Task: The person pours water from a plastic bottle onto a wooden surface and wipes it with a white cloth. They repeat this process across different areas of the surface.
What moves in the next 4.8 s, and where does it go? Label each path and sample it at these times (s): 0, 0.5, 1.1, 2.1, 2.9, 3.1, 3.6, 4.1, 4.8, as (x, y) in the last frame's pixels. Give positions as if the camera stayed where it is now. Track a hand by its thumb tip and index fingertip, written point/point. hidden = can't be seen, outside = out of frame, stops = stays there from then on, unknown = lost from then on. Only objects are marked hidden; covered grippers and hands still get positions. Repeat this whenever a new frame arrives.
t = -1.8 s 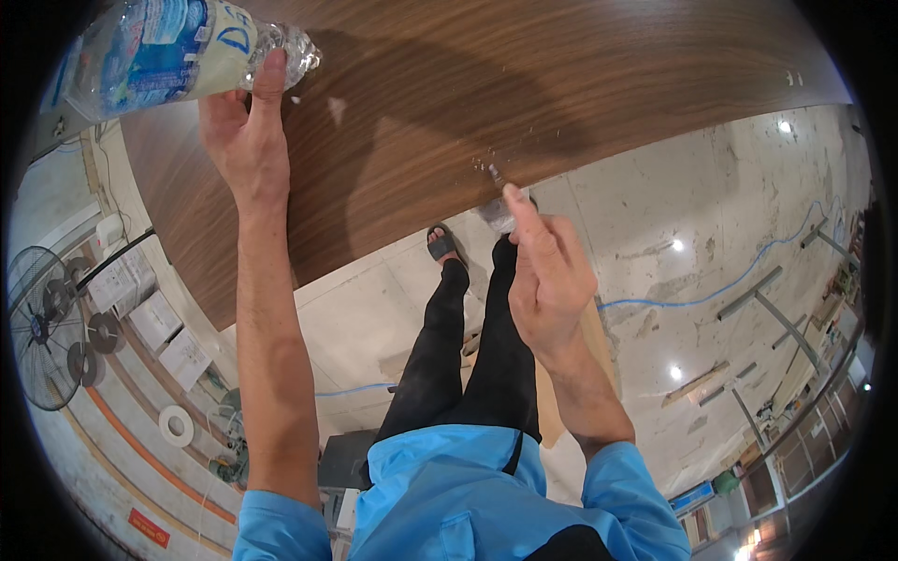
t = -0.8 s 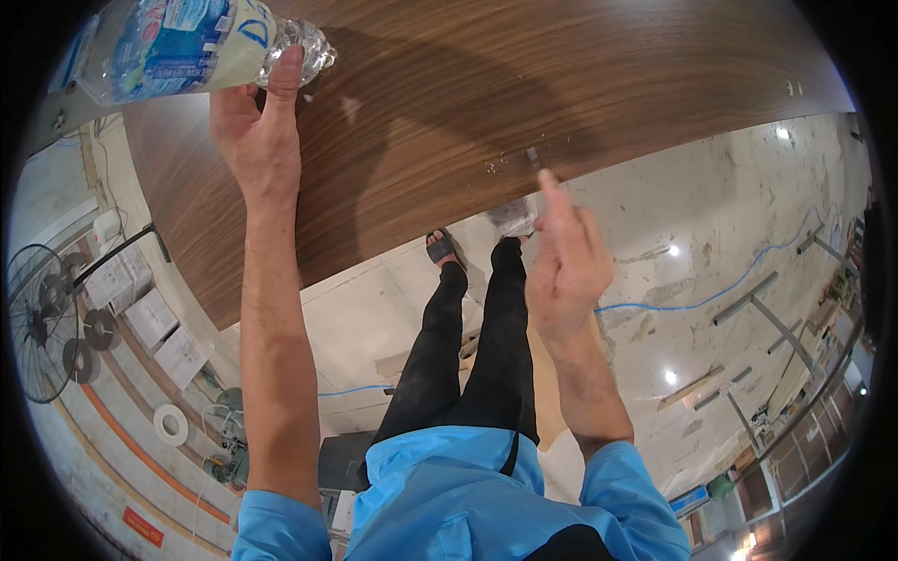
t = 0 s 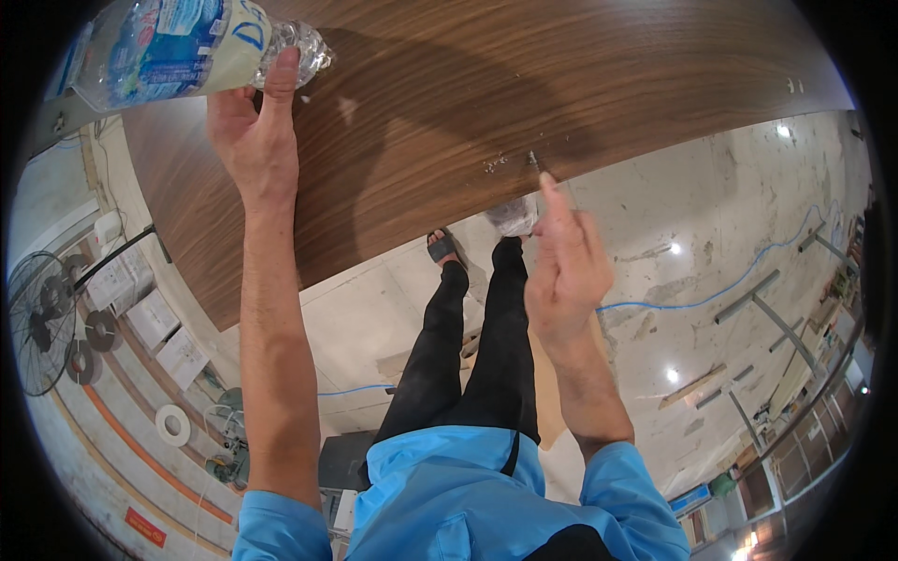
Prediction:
clear plastic water bottle with blue label: (188, 49) (187, 50) (188, 48) (254, 69) (237, 326) (269, 339) (419, 258) (435, 248) (361, 376)
white cloth: hidden hidden hidden outside (691, 339) (687, 332) (619, 79) (615, 82) (663, 53)
thin metal scraper blade: (536, 164) (552, 160) (522, 157) outside stops
left hand: (289, 53)/(259, 33) (289, 52)/(265, 33) (291, 53)/(261, 32) (308, 74)/(277, 52) (281, 349)/(254, 314) (318, 375)/(292, 337) (411, 323)/(371, 282) (430, 313)/(395, 287) (410, 403)/(379, 382)
right hand: (542, 232)/(538, 180) (557, 225)/(561, 174) (547, 220)/(539, 169) outside (713, 319)/(714, 314) (707, 306)/(707, 293) (585, 55)/(592, 39) (569, 73)/(576, 56) (633, 38)/(630, 27)

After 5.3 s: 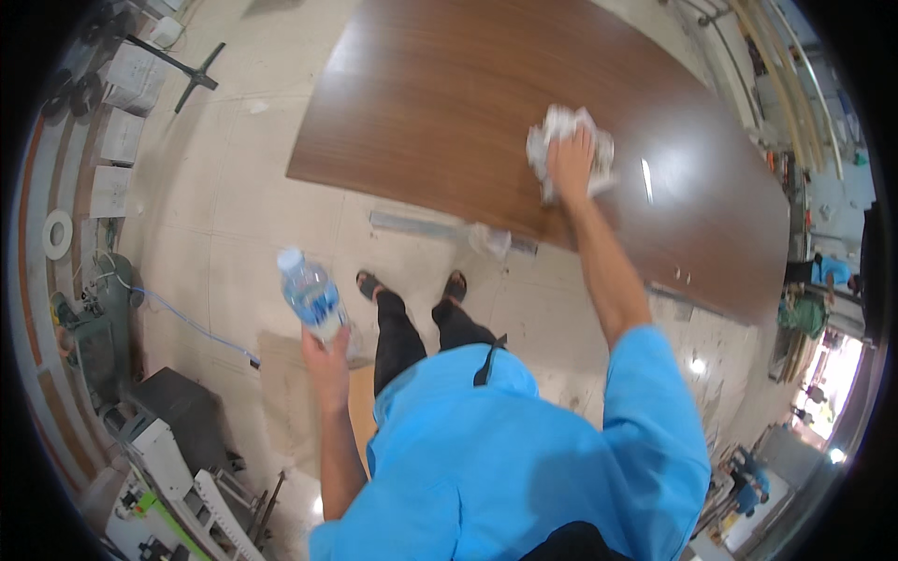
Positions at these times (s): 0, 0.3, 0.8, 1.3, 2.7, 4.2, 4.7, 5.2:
clear plastic water bottle with blue label: (314, 299) (338, 303) (316, 278) (312, 265) (340, 211) (371, 200) stops
white cloth: (568, 151) (492, 94) (557, 122) (535, 116) (533, 144) (537, 118) (540, 124) (543, 123)
left hand: (346, 326)/(323, 309) (359, 330)/(338, 309) (334, 303)/(313, 277) (335, 292)/(313, 267) (343, 247)/(328, 213) (390, 233)/(364, 210) stops
right hand: (549, 140)/(563, 130) (479, 95)/(486, 92) (518, 105)/(532, 93) (524, 86)/(539, 82) (513, 121)/(513, 100) (511, 76)/(522, 75) (514, 87)/(525, 81) (518, 88)/(528, 87)

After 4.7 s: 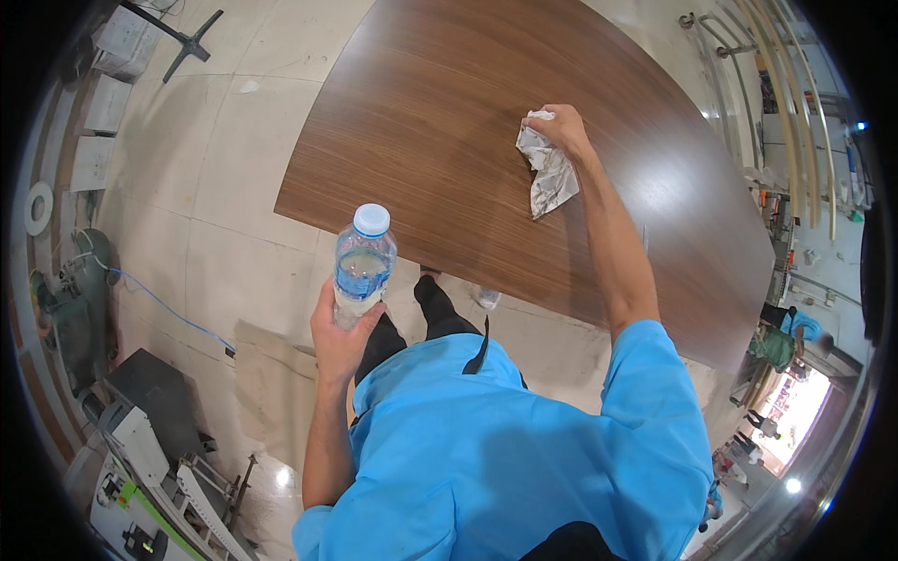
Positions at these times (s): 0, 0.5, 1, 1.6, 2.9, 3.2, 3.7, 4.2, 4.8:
clear plastic water bottle with blue label: (362, 265) (365, 264) (367, 269) (296, 300) (246, 301) (253, 297) (244, 280) (209, 249) (231, 114)
white cloth: (547, 165) (550, 165) (555, 167) (550, 160) (503, 242) (384, 186) (351, 141) (407, 194) (487, 127)
left hand: (381, 305)/(353, 272) (384, 304)/(358, 273) (384, 309)/(358, 279) (323, 331)/(298, 311) (267, 318)/(254, 307) (275, 317)/(262, 305) (261, 306)/(249, 294) (222, 279)/(211, 261) (210, 146)/(211, 108)
right hand: (527, 123)/(539, 115) (532, 124)/(541, 122) (527, 120)/(539, 119) (512, 154)/(517, 121) (486, 246)/(477, 206) (389, 212)/(355, 192) (349, 166)/(325, 140) (382, 212)/(378, 176) (467, 116)/(493, 94)

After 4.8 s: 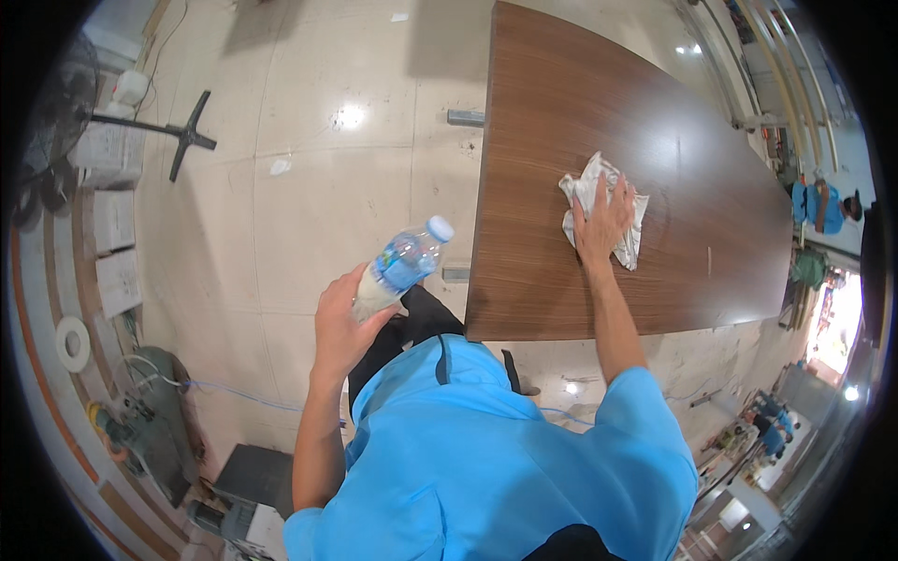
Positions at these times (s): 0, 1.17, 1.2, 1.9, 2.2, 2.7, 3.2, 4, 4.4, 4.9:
clear plastic water bottle with blue label: (401, 268) (441, 140) (437, 134) (371, 135) (387, 147) (335, 122) (348, 30) (375, 15) (348, 14) outside
white cloth: (605, 210) (525, 164) (522, 143) (521, 180) (536, 83) (595, 99) (529, 95) (528, 52) (481, 232) (533, 76)
left hand: (393, 308)/(368, 264) (408, 167)/(413, 140) (406, 161)/(411, 135) (362, 176)/(360, 150) (381, 191)/(377, 165) (331, 159)/(328, 134) (337, 58)/(340, 44) (357, 37)/(358, 29) (340, 28)/(339, 25) outside
right hand: (583, 200)/(604, 179) (499, 183)/(514, 149) (491, 169)/(504, 133) (496, 225)/(505, 188) (513, 97)/(532, 78) (571, 86)/(598, 84) (498, 106)/(523, 88) (510, 76)/(501, 58) (482, 240)/(487, 235) (600, 98)/(613, 102)

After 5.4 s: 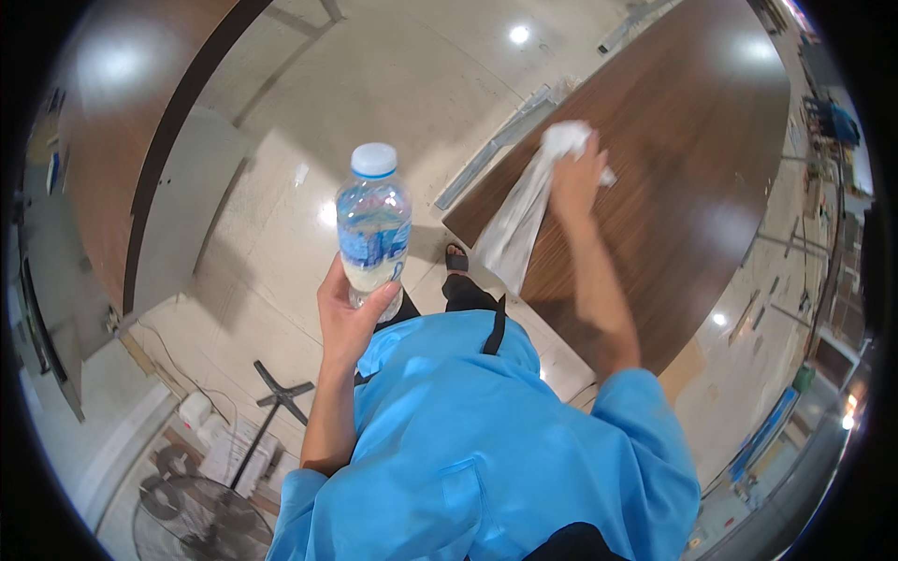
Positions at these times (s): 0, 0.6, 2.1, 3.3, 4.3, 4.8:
clear plastic water bottle with blue label: (373, 233) (338, 145) outside outside outside outside
white cloth: (537, 196) (502, 249) (565, 140) (610, 113) (639, 118) (700, 181)
left hand: (399, 284)/(376, 244) (325, 193)/(327, 151) outside outside (614, 3)/(606, 2) (604, 0)/outside
right hand: (562, 163)/(568, 153) (541, 284)/(545, 263) (540, 120)/(549, 116) (605, 104)/(614, 96) (633, 111)/(639, 115) (697, 167)/(693, 177)

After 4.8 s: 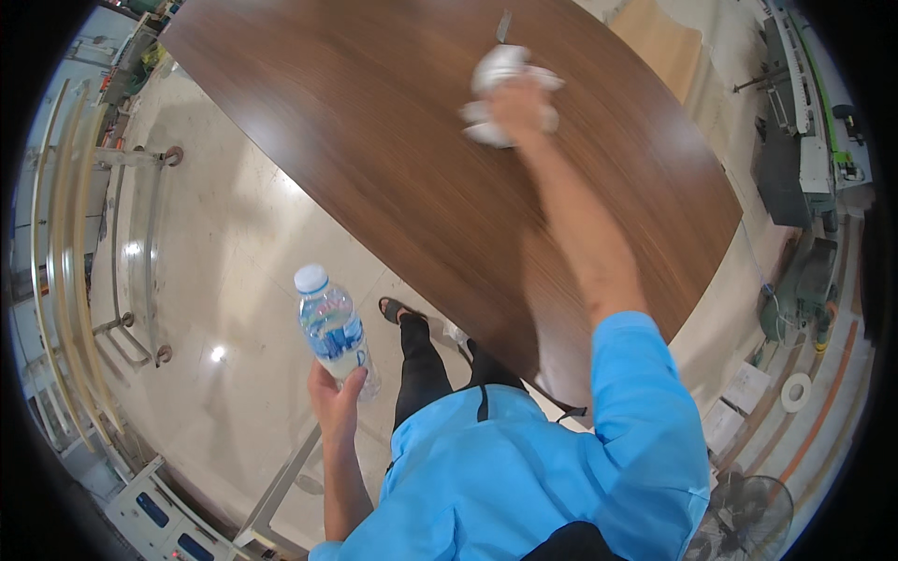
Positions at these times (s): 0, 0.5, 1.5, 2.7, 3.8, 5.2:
clear plastic water bottle with blue label: (334, 331) (303, 336) (261, 307) (160, 194) (147, 163) (158, 137)
white cloth: (508, 95) (597, 137) (305, 136) (258, 86) (272, 90) (333, 47)
left hand: (361, 368)/(343, 344) (333, 369)/(315, 341) (278, 336)/(268, 314) (160, 203)/(163, 203) (144, 177)/(148, 172) (154, 155)/(158, 148)
right hand: (490, 102)/(502, 102) (589, 111)/(601, 115) (305, 156)/(306, 144) (263, 104)/(261, 99) (260, 103)/(282, 89) (335, 55)/(343, 47)

